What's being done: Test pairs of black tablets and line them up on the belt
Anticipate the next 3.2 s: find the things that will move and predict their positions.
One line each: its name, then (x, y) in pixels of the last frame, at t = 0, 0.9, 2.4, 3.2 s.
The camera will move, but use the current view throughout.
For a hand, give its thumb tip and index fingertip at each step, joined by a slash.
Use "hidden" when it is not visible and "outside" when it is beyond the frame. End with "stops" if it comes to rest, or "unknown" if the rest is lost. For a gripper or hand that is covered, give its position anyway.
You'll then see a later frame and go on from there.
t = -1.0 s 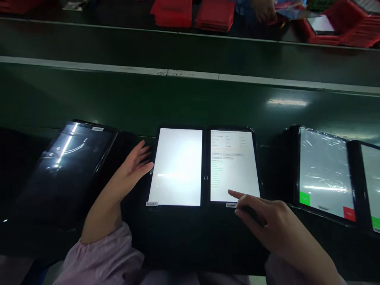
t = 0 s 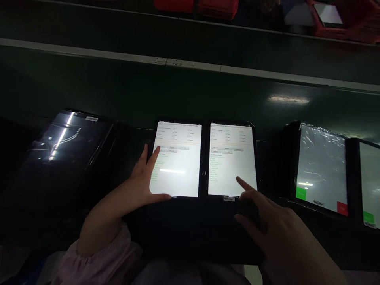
left hand: (172, 193)/(154, 143) (161, 189)/(151, 147) (150, 178)/(151, 159) (149, 181)/(148, 162)
right hand: (241, 202)/(236, 177) (239, 223)/(227, 198) (239, 215)/(240, 222) (241, 235)/(231, 229)

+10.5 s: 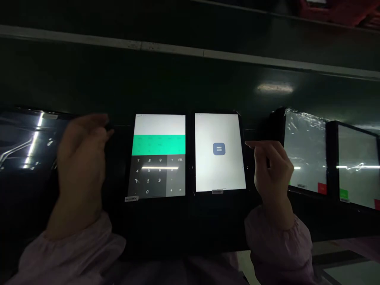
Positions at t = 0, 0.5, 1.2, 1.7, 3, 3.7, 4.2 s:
right hand: (256, 145)/(241, 142) (235, 149)/(226, 141) (249, 144)/(236, 141) (211, 153)/(201, 147) (178, 153)/(170, 152) (213, 154)/(202, 152) (180, 146)/(175, 143)

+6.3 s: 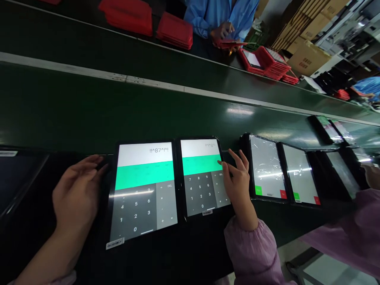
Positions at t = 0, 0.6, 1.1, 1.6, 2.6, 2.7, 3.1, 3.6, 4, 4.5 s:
right hand: (222, 163)/(212, 163) (233, 168)/(219, 172) (230, 171)/(217, 175) (229, 170)/(217, 175) (219, 167)/(209, 162) (222, 166)/(212, 162) (221, 167)/(211, 164) (198, 182)/(188, 178) (220, 167)/(210, 163) (217, 169)/(206, 164)

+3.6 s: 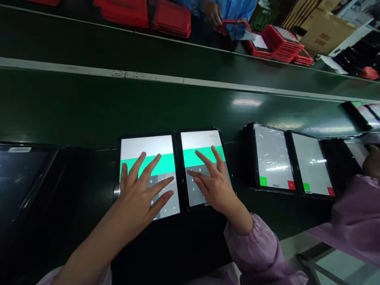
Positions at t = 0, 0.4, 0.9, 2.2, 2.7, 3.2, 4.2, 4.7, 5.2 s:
left hand: (167, 188)/(174, 180) (166, 189)/(174, 181) (162, 190)/(171, 174) (124, 176)/(118, 151) (119, 172)/(112, 149) (114, 166)/(114, 151) (121, 155)/(117, 135) unknown
right hand: (198, 173)/(189, 170) (221, 158)/(211, 155) (217, 159)/(207, 155) (140, 188)/(134, 182) (160, 169)/(154, 164) (182, 157)/(176, 153) unknown

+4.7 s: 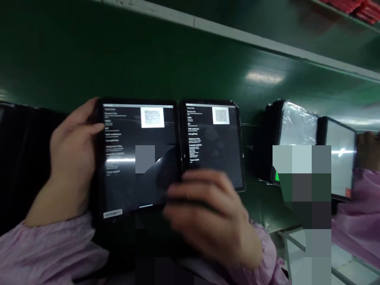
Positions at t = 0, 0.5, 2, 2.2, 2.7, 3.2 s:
right hand: (184, 208)/(175, 197) (213, 154)/(207, 150) (226, 140)/(217, 131) (221, 139)/(214, 128) (227, 128)/(221, 118) (232, 136)/(218, 134)

